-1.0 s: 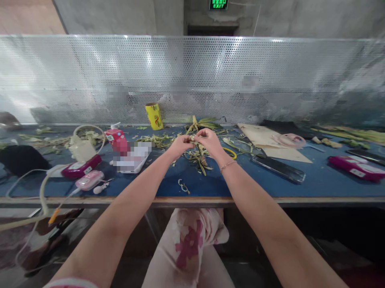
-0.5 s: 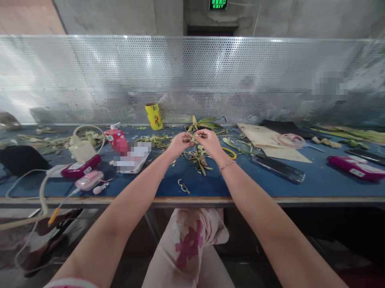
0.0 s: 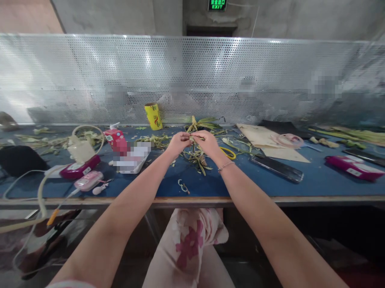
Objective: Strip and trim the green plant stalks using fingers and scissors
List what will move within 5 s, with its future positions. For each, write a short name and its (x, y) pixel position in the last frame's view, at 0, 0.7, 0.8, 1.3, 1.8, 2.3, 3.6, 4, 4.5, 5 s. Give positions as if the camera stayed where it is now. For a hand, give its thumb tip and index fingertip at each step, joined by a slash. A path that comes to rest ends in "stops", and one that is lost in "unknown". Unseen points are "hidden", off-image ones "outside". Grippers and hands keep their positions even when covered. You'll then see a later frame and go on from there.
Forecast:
left hand: (194, 141)/(191, 136) (192, 141)/(188, 137) (191, 141)/(188, 136) (194, 141)/(191, 136) (193, 134)/(192, 136) (195, 137)/(193, 139) (186, 132)/(186, 137) (184, 130)/(184, 138) (190, 132)/(190, 140) (186, 132)/(186, 138)
right hand: (194, 137)/(190, 136) (198, 130)/(192, 130) (197, 130)/(195, 133) (194, 133)/(197, 140) (195, 132)/(199, 139) (196, 130)/(199, 140) (188, 135)/(193, 141) (193, 132)/(195, 139) (201, 128)/(202, 136) (200, 129)/(204, 136)

